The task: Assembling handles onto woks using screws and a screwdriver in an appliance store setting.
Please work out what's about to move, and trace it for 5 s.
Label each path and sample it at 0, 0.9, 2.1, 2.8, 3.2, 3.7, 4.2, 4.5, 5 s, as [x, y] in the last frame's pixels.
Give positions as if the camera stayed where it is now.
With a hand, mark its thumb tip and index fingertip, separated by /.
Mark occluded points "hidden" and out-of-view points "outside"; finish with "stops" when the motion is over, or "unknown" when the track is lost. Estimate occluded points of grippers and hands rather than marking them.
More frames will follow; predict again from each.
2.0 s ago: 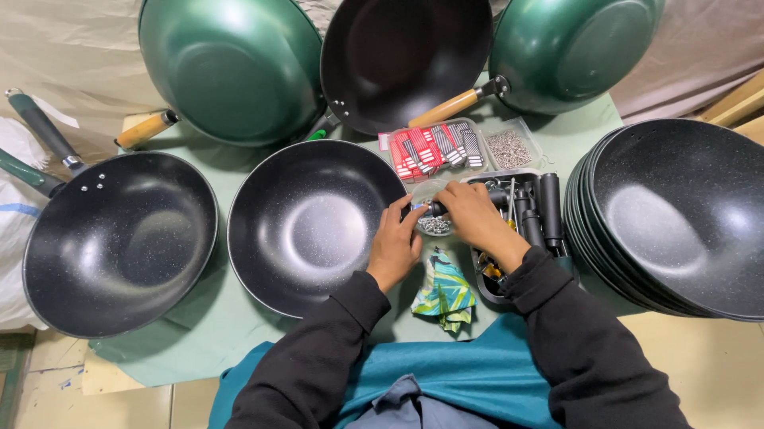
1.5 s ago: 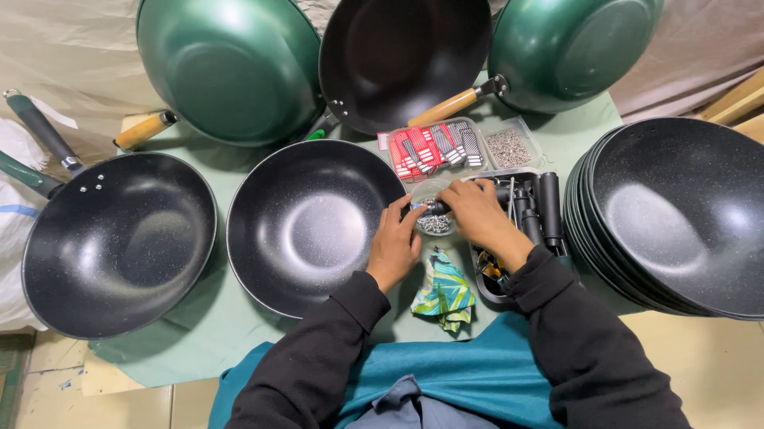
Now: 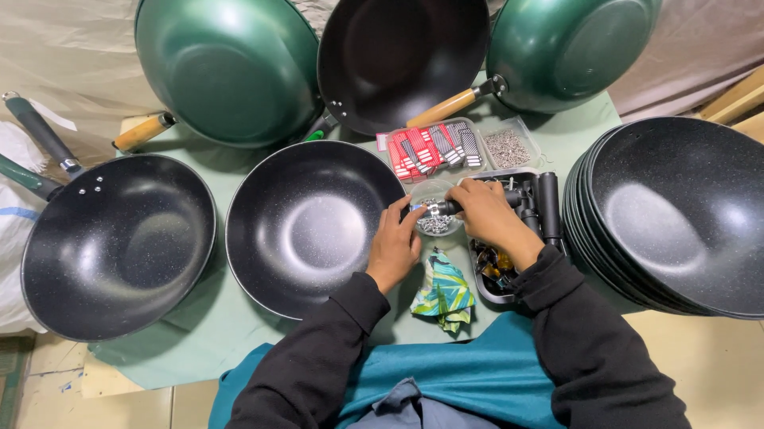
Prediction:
black cylindrical wok handle: [480, 201] [467, 202] [464, 201] [464, 201] [468, 199] [459, 199] stops
left hand: [411, 233]/[423, 210] [411, 230]/[419, 208] [412, 230]/[407, 200] [415, 225]/[404, 196] [440, 219]/[435, 197] [439, 214]/[440, 193] [436, 214]/[436, 196] stops
right hand: [458, 217]/[452, 200] [442, 216]/[435, 199] [442, 213]/[430, 203] [441, 214]/[430, 193] [440, 214]/[428, 184] [492, 185]/[480, 172] [490, 202]/[494, 184] [491, 195]/[492, 179] [496, 195]/[495, 183]

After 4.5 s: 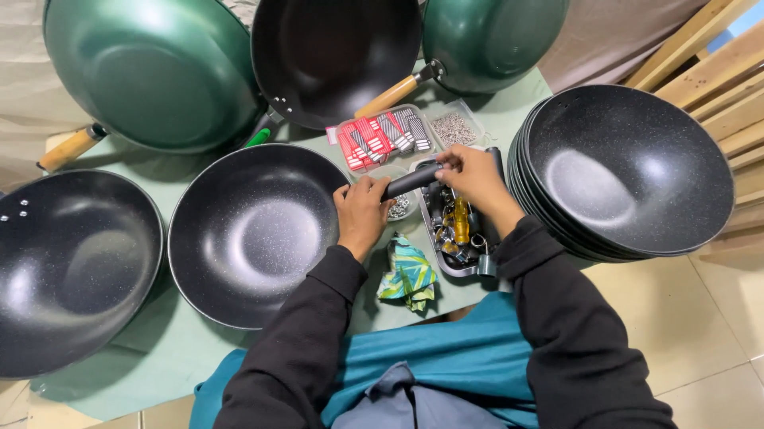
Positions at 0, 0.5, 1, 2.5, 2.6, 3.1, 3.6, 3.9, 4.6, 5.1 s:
dark green handle end cap: hidden hidden hidden [502, 129] [513, 127] [423, 164] [410, 179] [413, 174] [361, 154] [305, 143]
long metal eye bolt: hidden hidden hidden [478, 159] [486, 154] [415, 174] [379, 180] [388, 166] [380, 166] [398, 153]
left hand: [391, 201]/[387, 181] [391, 203]/[386, 184] [391, 202]/[386, 184] [398, 191]/[373, 166] [391, 179]/[372, 159] [428, 184]/[414, 151] [412, 189]/[406, 167] [399, 184]/[400, 142] [370, 152]/[350, 130] [280, 138]/[304, 124]
right hand: [440, 175]/[439, 160] [447, 175]/[445, 164] [441, 193]/[444, 172] [507, 118]/[508, 114] [521, 114]/[522, 110] [422, 161]/[427, 144] [426, 190]/[423, 168] [422, 180]/[404, 162] [409, 185]/[394, 177] [435, 163]/[421, 163]

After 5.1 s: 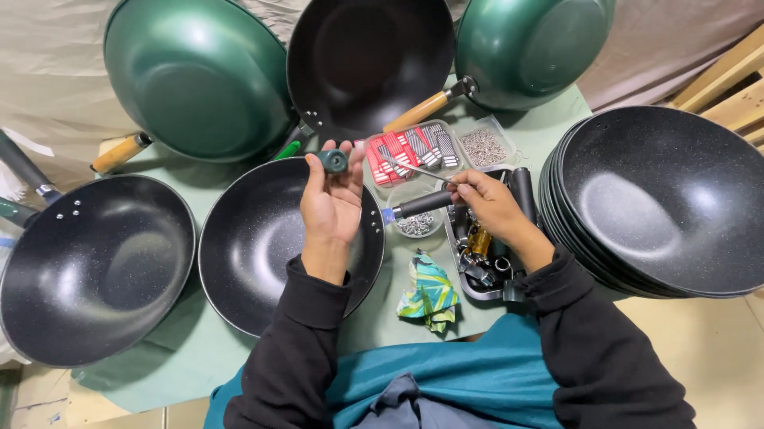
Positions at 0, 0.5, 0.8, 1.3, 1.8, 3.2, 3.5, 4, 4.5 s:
dark green handle end cap: [332, 161] [351, 177] [379, 170] [405, 204] [407, 208] [368, 197] [359, 196] [363, 204] [383, 206]
long metal eye bolt: [424, 173] [432, 150] [432, 151] [420, 158] [394, 185] [423, 184] [424, 182] [435, 169] [435, 142]
small metal washer: hidden hidden hidden [450, 191] [438, 206] hidden [361, 174] [364, 181] [388, 187]
left hand: [308, 156]/[331, 142] [334, 166]/[365, 160] [403, 178]/[372, 150] [433, 197]/[431, 183] [441, 207]/[434, 192] [386, 179]/[384, 172] [356, 169]/[359, 162] [355, 176]/[371, 171] [382, 183]/[390, 182]
right hand: [461, 185]/[447, 184] [459, 180]/[447, 182] [462, 178]/[451, 178] [478, 162]/[436, 175] [446, 183]/[429, 164] [471, 165]/[452, 176] [473, 166]/[459, 181] [476, 162]/[456, 179] [460, 171]/[445, 177]

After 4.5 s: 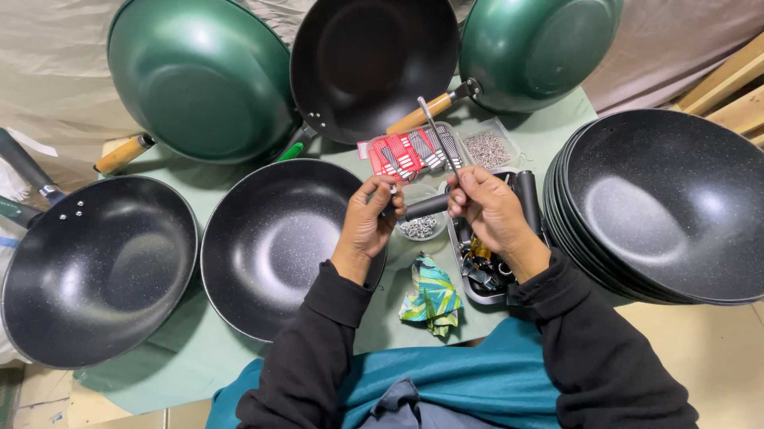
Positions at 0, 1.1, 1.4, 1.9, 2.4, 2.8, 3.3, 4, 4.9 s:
dark green handle end cap: [387, 207] [384, 203] [380, 203] [372, 202] [365, 201] [394, 216] [389, 204] [381, 186] [367, 173]
long metal eye bolt: [441, 143] [440, 160] [418, 181] [420, 181] [416, 185] [398, 185] [399, 184] [416, 168] [403, 186]
small metal washer: [393, 188] [409, 183] [380, 171] [372, 171] [375, 173] hidden hidden hidden hidden
left hand: [387, 184]/[394, 183] [410, 187]/[405, 181] [383, 176]/[377, 175] [374, 174]/[368, 172] [374, 176]/[374, 167] [411, 195]/[411, 185] [423, 196]/[428, 209] [371, 180]/[379, 153] [366, 168]/[343, 142]
right hand: [466, 172]/[450, 179] [451, 187]/[444, 185] [454, 200]/[443, 200] [457, 196]/[449, 196] [454, 198]/[441, 196] [437, 212]/[423, 189] [449, 180]/[428, 178] [439, 204]/[427, 196] [444, 204]/[430, 199]

